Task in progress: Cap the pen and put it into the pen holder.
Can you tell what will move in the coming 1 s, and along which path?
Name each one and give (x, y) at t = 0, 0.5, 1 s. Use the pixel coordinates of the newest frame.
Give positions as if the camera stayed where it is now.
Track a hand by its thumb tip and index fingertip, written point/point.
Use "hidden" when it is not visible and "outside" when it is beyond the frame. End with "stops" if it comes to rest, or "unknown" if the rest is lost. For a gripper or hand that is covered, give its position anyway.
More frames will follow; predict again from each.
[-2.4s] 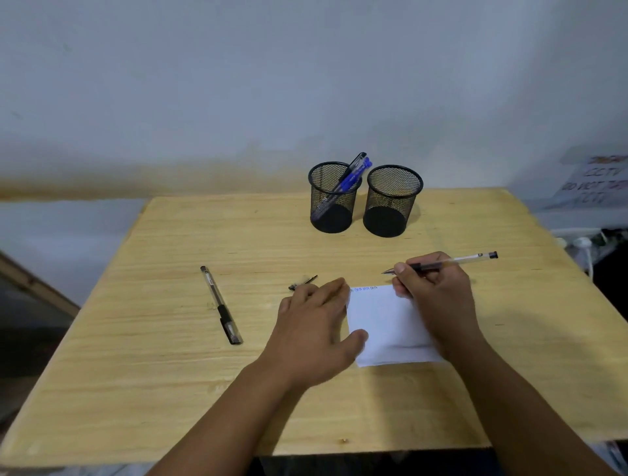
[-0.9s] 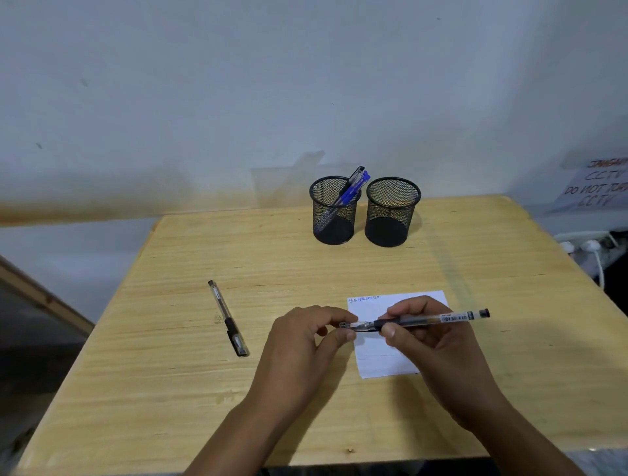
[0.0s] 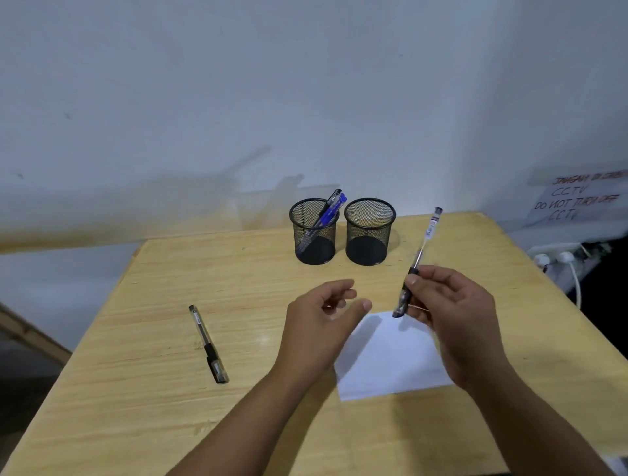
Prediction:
black gel pen: (419, 259) (408, 215) (378, 228)
left hand: (368, 303)/(355, 281) (387, 245)/(362, 243) (387, 237)/(366, 232)
right hand: (408, 281)/(411, 275) (420, 212)/(411, 216) (385, 214)/(388, 218)

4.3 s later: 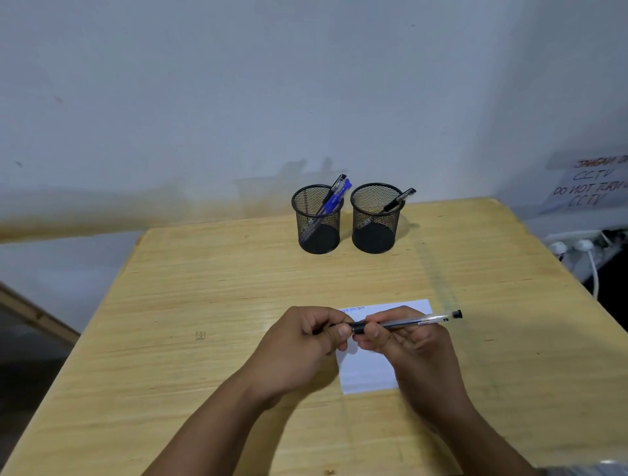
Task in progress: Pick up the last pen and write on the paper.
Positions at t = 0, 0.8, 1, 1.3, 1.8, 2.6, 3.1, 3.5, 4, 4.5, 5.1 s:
black gel pen: (397, 323) (431, 314) (427, 312) (430, 302) (412, 286) stops
clear pen cap with black clip: (336, 328) (303, 310) (301, 303) (308, 298) stops
left hand: (345, 323)/(359, 336) (303, 312)/(315, 301) (302, 309)/(307, 313) (311, 313)/(306, 291) (360, 347)/(343, 308) stops
right hand: (367, 325)/(362, 327) (392, 319)/(392, 319) (391, 319)/(391, 314) (390, 313)/(394, 304) (377, 298)/(383, 294) (373, 297)/(380, 301) (375, 300)/(383, 301) stops

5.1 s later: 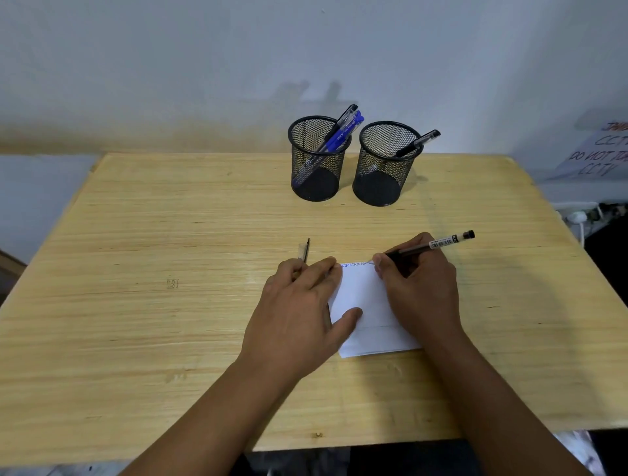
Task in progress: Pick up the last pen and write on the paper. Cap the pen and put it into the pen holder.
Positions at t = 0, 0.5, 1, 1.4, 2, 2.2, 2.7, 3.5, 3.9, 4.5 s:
black gel pen: (422, 247) (423, 247) (426, 248) (442, 248) (454, 241) (450, 247) (439, 256) (437, 257) (426, 272) (457, 158)
clear pen cap with black clip: (305, 250) (305, 250) (305, 250) (305, 250) (305, 250) (307, 256) (303, 252) (344, 268) (353, 277) (482, 213)
left hand: (355, 307)/(336, 265) (356, 308)/(337, 264) (356, 307)/(338, 262) (358, 306)/(338, 259) (345, 293)/(326, 246) (315, 264)/(310, 237) (290, 252)/(298, 252) (327, 269)/(338, 263) (334, 274)/(350, 271) (396, 211)/(374, 185)
right hand: (379, 255)/(389, 257) (381, 255)/(392, 256) (384, 256)/(394, 256) (395, 248)/(403, 255) (411, 243)/(414, 240) (405, 249)/(410, 248) (393, 262)/(394, 257) (389, 262)/(391, 257) (377, 274)/(370, 267) (460, 171)/(462, 169)

